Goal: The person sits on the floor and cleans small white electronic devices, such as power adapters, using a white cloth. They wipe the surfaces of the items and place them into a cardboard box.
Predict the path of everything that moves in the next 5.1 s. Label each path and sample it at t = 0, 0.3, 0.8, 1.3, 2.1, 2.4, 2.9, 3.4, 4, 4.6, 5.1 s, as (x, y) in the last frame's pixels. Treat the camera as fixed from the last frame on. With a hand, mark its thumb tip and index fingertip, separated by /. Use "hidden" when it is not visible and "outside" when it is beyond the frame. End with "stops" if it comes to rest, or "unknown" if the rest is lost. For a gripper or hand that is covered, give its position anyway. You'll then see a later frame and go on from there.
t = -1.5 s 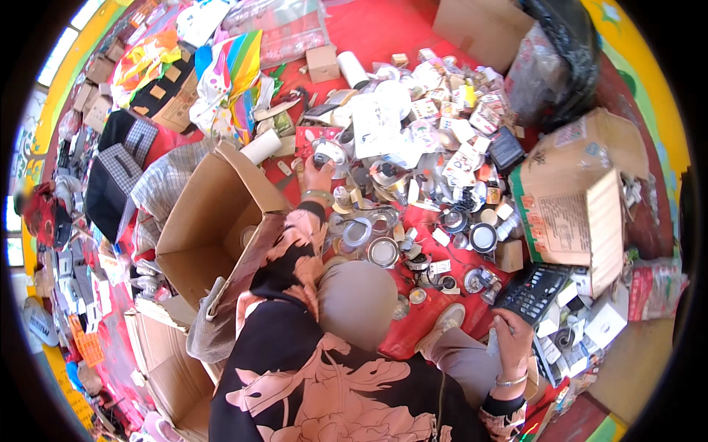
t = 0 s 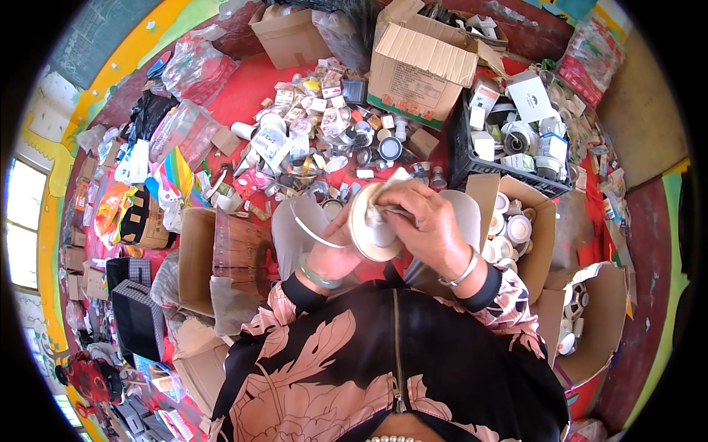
round recessed light with white wire: (374, 222) (369, 222) (376, 225) (357, 216) (370, 197) (378, 200) (373, 195) (366, 191) (387, 222) (376, 208) (386, 239)
off-white cleaning cloth: (392, 188) (385, 217) (386, 188) (368, 201) (405, 195) (407, 195) (406, 194) (401, 211) (403, 198) (410, 207) (410, 215)
left hand: (352, 224)/(370, 194) (344, 224)/(362, 192) (346, 227)/(365, 194) (349, 219)/(364, 193) (378, 215)/(360, 183) (386, 222)/(368, 186) (382, 212)/(359, 180) (369, 204)/(351, 179) (379, 203)/(382, 198) (346, 187)/(353, 180) (377, 214)/(380, 215)
right hand: (390, 215)/(388, 210) (400, 220)/(400, 214) (392, 207)/(388, 201) (377, 228)/(369, 222) (399, 204)/(407, 199) (405, 187)/(414, 182) (399, 194)/(401, 190) (389, 209)/(389, 196) (411, 202)/(408, 194) (401, 206)/(393, 203) (410, 221)/(405, 215)

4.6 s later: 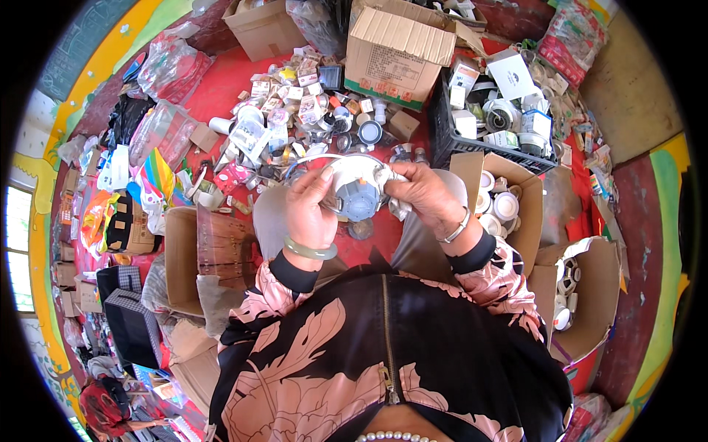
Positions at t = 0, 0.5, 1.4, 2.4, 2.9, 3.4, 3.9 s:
round recessed light with white wire: (356, 191) (369, 222) (355, 198) (365, 207) (356, 199) (342, 182) (334, 173)
off-white cleaning cloth: (392, 188) (392, 196) (382, 196) (382, 182) (391, 188) (372, 163) (352, 195)
left hand: (324, 172)/(332, 164) (358, 197)/(361, 198) (346, 186)/(345, 181) (342, 186)/(355, 176) (326, 186)/(336, 173) (316, 178)/(324, 160) (313, 173)/(319, 155)
right hand: (383, 188)/(374, 185) (392, 202)/(387, 197) (412, 196)/(394, 188) (385, 174)/(383, 163) (387, 200)/(387, 191) (389, 168)/(384, 157) (359, 210)/(350, 203)

